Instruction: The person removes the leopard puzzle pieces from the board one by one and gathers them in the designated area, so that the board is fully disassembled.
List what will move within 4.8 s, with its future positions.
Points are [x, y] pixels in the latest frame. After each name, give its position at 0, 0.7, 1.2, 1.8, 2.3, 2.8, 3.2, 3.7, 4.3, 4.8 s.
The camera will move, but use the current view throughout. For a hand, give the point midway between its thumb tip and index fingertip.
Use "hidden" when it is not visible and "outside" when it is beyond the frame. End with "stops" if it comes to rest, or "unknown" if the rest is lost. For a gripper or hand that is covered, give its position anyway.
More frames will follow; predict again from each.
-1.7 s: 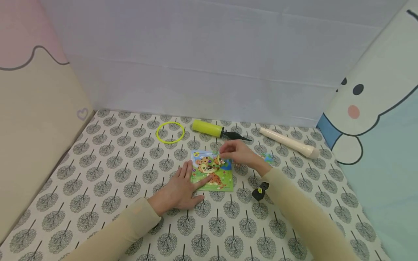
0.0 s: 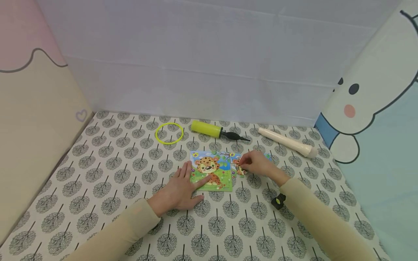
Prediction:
right hand: [239, 167] [230, 165] [214, 163] [209, 164] [210, 165] [210, 164] stops

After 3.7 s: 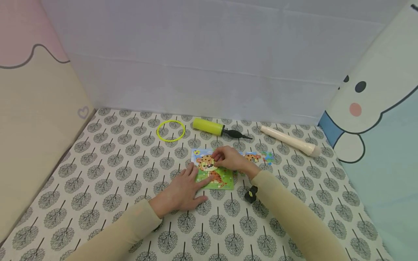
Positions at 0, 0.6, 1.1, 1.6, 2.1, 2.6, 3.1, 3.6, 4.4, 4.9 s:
puzzle piece with leopard face: [212, 168] [212, 167] [212, 167] [216, 163] [232, 166] [249, 171] [254, 172] [254, 171] hidden hidden
right hand: [211, 162] [211, 161] [212, 159] [219, 155] [233, 159] [250, 163] [256, 164] [255, 164] [232, 167] [219, 167]

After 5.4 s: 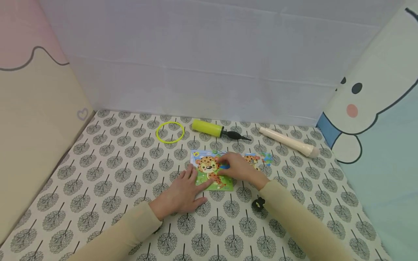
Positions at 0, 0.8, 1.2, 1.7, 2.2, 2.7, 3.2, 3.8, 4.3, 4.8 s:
puzzle piece with blue pond and grass: [225, 169] [225, 171] [225, 171] [226, 170] [239, 169] [257, 172] [268, 173] stops
right hand: [215, 169] [217, 166] [217, 166] [220, 164] [233, 162] [253, 163] [264, 166] [267, 169] [266, 169] [264, 167]

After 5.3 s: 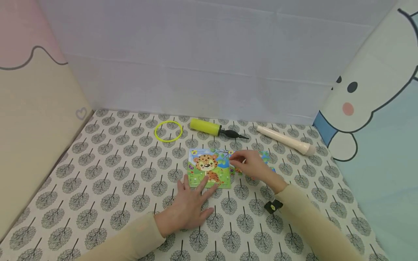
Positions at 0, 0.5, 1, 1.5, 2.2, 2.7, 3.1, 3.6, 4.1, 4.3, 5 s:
green grass corner puzzle piece: [197, 180] [197, 180] [197, 180] [197, 180] [196, 177] [196, 176] [196, 174] [201, 170] [215, 162] [223, 165] [238, 184]
right hand: [229, 162] [214, 162] [200, 164] [196, 168] [196, 169] [196, 168] [197, 167] [203, 160] [217, 156] [225, 157] [237, 175]

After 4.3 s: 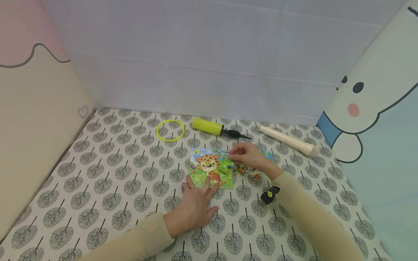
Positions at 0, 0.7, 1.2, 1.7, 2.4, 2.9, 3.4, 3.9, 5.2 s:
green grass corner puzzle piece: [225, 166] [241, 185] stops
puzzle piece with leopard legs: [213, 179] [213, 179] [213, 179] [213, 179] [213, 179] [213, 179] [212, 180] [212, 179] [220, 174]
right hand: [228, 157] [239, 175] [237, 176] [237, 175] [219, 172] [208, 171] [205, 173] [204, 174] [217, 166]

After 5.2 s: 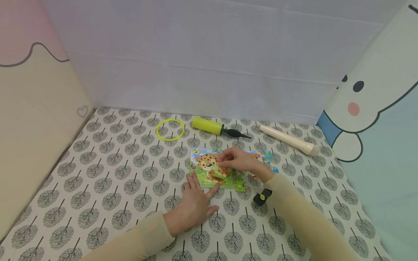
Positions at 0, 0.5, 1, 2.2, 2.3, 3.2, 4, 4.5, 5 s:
puzzle piece with leopard legs: [220, 173] [239, 178] [254, 182] [259, 185] stops
right hand: [217, 165] [234, 172] [248, 176] [253, 180] [252, 180] [238, 174] [221, 170] stops

